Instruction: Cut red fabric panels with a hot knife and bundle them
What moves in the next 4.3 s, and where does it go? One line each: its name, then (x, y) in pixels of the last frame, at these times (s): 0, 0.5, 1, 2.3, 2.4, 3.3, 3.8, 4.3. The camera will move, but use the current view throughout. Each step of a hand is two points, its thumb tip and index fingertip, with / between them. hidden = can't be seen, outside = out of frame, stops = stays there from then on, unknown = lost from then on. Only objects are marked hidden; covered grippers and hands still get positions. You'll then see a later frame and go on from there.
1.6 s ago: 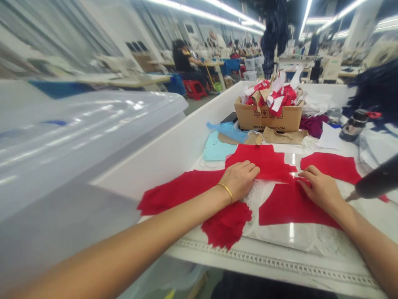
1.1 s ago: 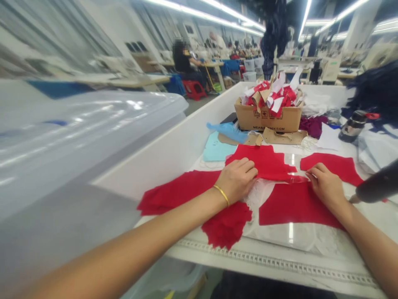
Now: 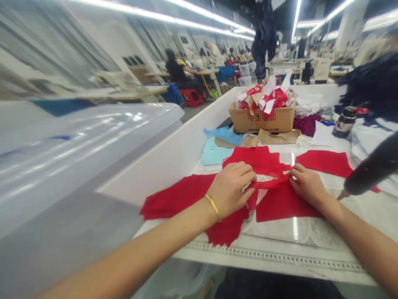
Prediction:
sheer red mesh panel: (272, 183) (289, 193) (296, 199) (296, 206) (296, 206) (294, 202) stops
left hand: (251, 180)/(251, 186) (258, 205)/(259, 212) (267, 206)/(270, 209) (269, 215)/(257, 218) (268, 219)/(257, 220) (257, 207)/(262, 205) (258, 209)/(269, 204) (258, 202)/(268, 198)
right hand: (291, 175)/(290, 178) (327, 189)/(325, 194) (349, 217)/(336, 212) (347, 219)/(344, 213) (348, 218)/(344, 212) (347, 222)/(343, 214) (353, 227)/(347, 220) (356, 217)/(350, 213)

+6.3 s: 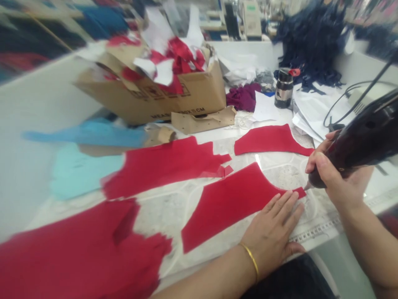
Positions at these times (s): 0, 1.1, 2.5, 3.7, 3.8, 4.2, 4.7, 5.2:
black hot knife: (358, 141) (280, 109) (100, 230) hidden hidden (120, 167) (141, 150) (107, 176)
left hand: (310, 256)/(303, 205) (271, 223)/(264, 188) (265, 260)/(248, 211) (274, 241)/(263, 223) unknown
right hand: (310, 153)/(321, 157) (250, 120)/(264, 114) (117, 198)/(149, 168) unknown

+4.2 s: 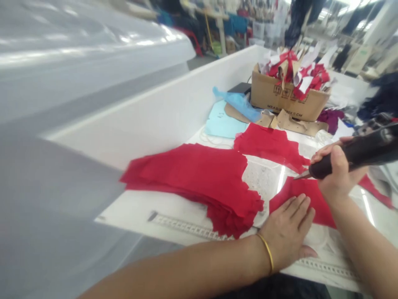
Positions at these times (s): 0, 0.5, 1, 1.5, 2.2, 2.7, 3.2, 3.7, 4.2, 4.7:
black hot knife: (356, 154) (353, 148) (351, 156) (346, 168) (372, 153) (388, 155) outside outside (372, 207) (383, 210)
left hand: (321, 261)/(313, 210) (317, 261)/(310, 209) (319, 262)/(311, 210) (319, 263)/(311, 215) (316, 245)/(304, 199) (318, 249)/(306, 201) (318, 242)/(307, 200) (293, 201)/(310, 188) (287, 202)/(306, 188) (285, 200)/(308, 188)
right hand: (333, 146)/(341, 141) (319, 143)/(326, 143) (317, 155)/(326, 150) (308, 169)/(314, 163) (342, 148)/(348, 144) (358, 148)/(362, 146) (374, 148)/(378, 148) (380, 159)/(384, 155) (339, 201)/(334, 190) (366, 200)/(373, 188)

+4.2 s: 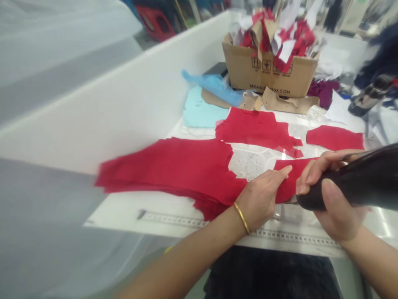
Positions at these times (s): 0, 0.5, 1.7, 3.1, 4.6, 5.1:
black hot knife: (354, 183) (365, 184) outside outside hidden hidden
red fabric panel: (291, 179) (291, 179) (291, 179) (291, 179) (241, 160) (194, 168)
sheer red mesh panel: (291, 179) (291, 179) (291, 179) (291, 179) (241, 160) (194, 168)
left hand: (275, 186)/(294, 170) (274, 184)/(296, 169) (299, 197)/(328, 188) (313, 196)/(334, 193) (194, 119)/(193, 112) (131, 167)/(150, 160)
right hand: (317, 181)/(314, 169) (348, 175)/(357, 161) (394, 174)/(397, 162) outside unknown

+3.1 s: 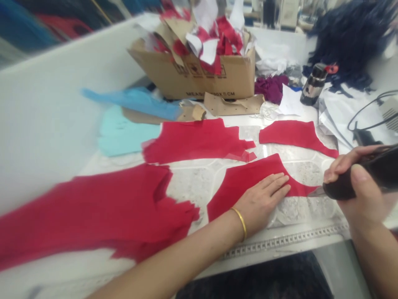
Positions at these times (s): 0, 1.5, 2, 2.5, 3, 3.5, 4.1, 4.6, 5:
black hot knife: (367, 176) hidden hidden (365, 141) stops
red fabric panel: (249, 180) (155, 188) (111, 209) (104, 212) hidden hidden hidden hidden hidden
sheer red mesh panel: (249, 180) (155, 188) (111, 209) (104, 212) hidden hidden hidden hidden hidden
red fabric panel: hidden hidden hidden (289, 133) (289, 133) (290, 135) (292, 131) (276, 180) (267, 192)
left hand: (272, 197)/(291, 188) (46, 158)/(42, 148) outside/(23, 222) (83, 205)/(104, 190) (255, 154)/(263, 151) (261, 139)/(262, 143) (267, 130)/(264, 137) (247, 146)/(227, 165) (230, 195)/(243, 184)

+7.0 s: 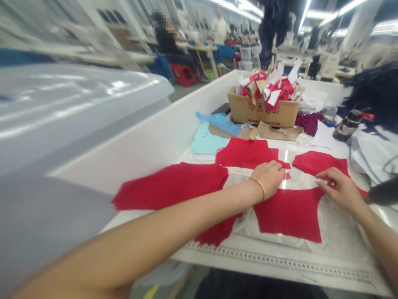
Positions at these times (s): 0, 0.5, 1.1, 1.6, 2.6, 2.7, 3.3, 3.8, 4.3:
black hot knife: (384, 192) (384, 192) (384, 192) (384, 192) (384, 192) (384, 192) (384, 192) outside (384, 160)
sheer red mesh panel: (249, 154) (258, 155) (266, 166) (283, 175) (303, 255) (296, 270) (287, 212) (277, 201) (277, 201)
left hand: (277, 179)/(281, 178) (250, 179)/(255, 175) (245, 172)/(246, 176) (253, 154)/(254, 161) (240, 281)/(225, 281) (252, 253)/(238, 259) (257, 189)/(255, 194) (322, 236)/(322, 204) (332, 232)/(327, 198)
right hand: (317, 180)/(315, 179) (288, 174)/(286, 178) (329, 189)/(329, 193) (342, 182)/(342, 185) outside unknown

